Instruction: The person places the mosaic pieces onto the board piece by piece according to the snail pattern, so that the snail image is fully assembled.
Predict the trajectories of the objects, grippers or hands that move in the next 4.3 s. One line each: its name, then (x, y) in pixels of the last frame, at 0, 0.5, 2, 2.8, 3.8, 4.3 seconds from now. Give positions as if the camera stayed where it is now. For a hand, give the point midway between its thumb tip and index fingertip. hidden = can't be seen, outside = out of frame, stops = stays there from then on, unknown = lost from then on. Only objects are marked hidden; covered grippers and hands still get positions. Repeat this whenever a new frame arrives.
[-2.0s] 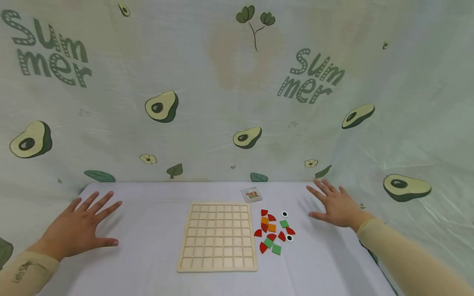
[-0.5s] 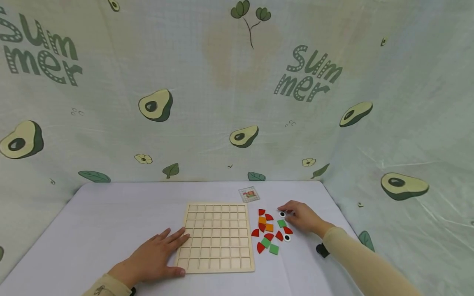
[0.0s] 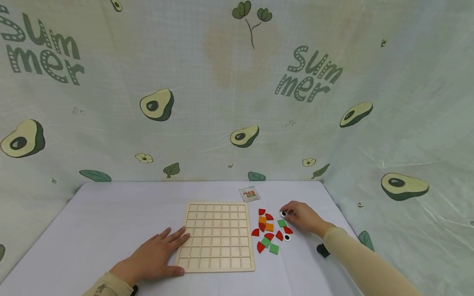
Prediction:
round black-and-white eye piece: (284, 214) (269, 202) (200, 213) stops
right hand: (285, 218) (269, 206) (199, 216) (220, 209) (289, 241) (287, 243)

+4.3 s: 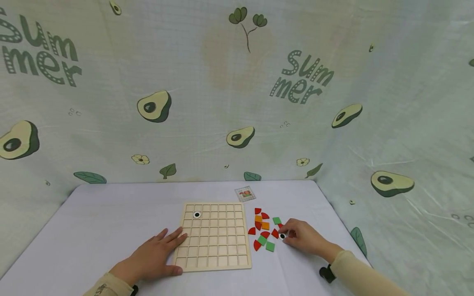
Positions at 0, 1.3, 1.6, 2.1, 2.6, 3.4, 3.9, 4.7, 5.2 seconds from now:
round black-and-white eye piece: (283, 236) (284, 228) (281, 226) (273, 219) (247, 209) (215, 210) (206, 213) stops
right hand: (282, 241) (284, 233) (281, 230) (273, 223) (246, 213) (214, 213) (205, 217) (205, 217) (252, 206)

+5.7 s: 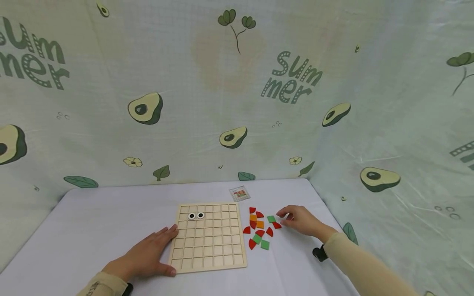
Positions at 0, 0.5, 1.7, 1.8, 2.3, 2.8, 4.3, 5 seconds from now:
red quarter-circle piece: (277, 225) (277, 225) (276, 226) (276, 226) (277, 228) (276, 228) (231, 218) (198, 222)
right hand: (281, 222) (279, 225) (276, 231) (277, 231) (278, 232) (277, 232) (232, 221) (197, 226)

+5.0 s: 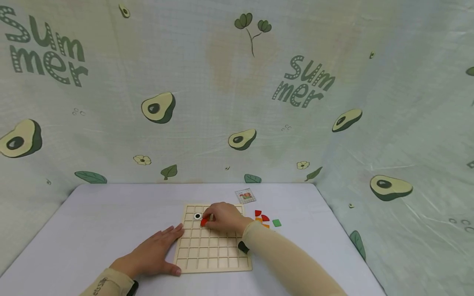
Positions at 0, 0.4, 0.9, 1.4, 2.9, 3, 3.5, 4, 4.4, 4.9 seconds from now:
red quarter-circle piece: (265, 218) (265, 218) (265, 218) (265, 218) (265, 218) (265, 218) (266, 217) (267, 217) (268, 214) (252, 211)
right hand: (203, 225) (198, 227) (196, 227) (202, 225) (273, 220) (269, 221) (266, 222) (266, 222) (267, 219) (250, 215)

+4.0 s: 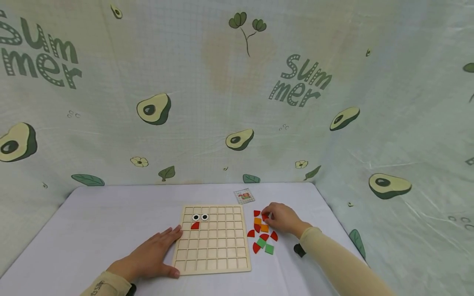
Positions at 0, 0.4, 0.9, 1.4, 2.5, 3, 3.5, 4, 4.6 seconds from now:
red quarter-circle piece: (265, 217) (266, 214) (250, 211) (214, 219) (204, 225) stops
right hand: (265, 222) (266, 219) (248, 216) (213, 223) (204, 229) (207, 229) (232, 227) (263, 224) (258, 219)

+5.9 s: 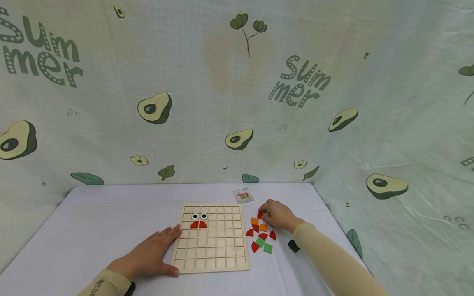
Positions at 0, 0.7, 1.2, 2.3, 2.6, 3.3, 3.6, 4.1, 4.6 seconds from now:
red quarter-circle piece: (260, 215) (260, 215) (261, 214) (259, 213) (248, 211) (213, 223) stops
right hand: (262, 219) (262, 219) (262, 218) (260, 216) (248, 215) (213, 226) (213, 226) (218, 225) (256, 223)

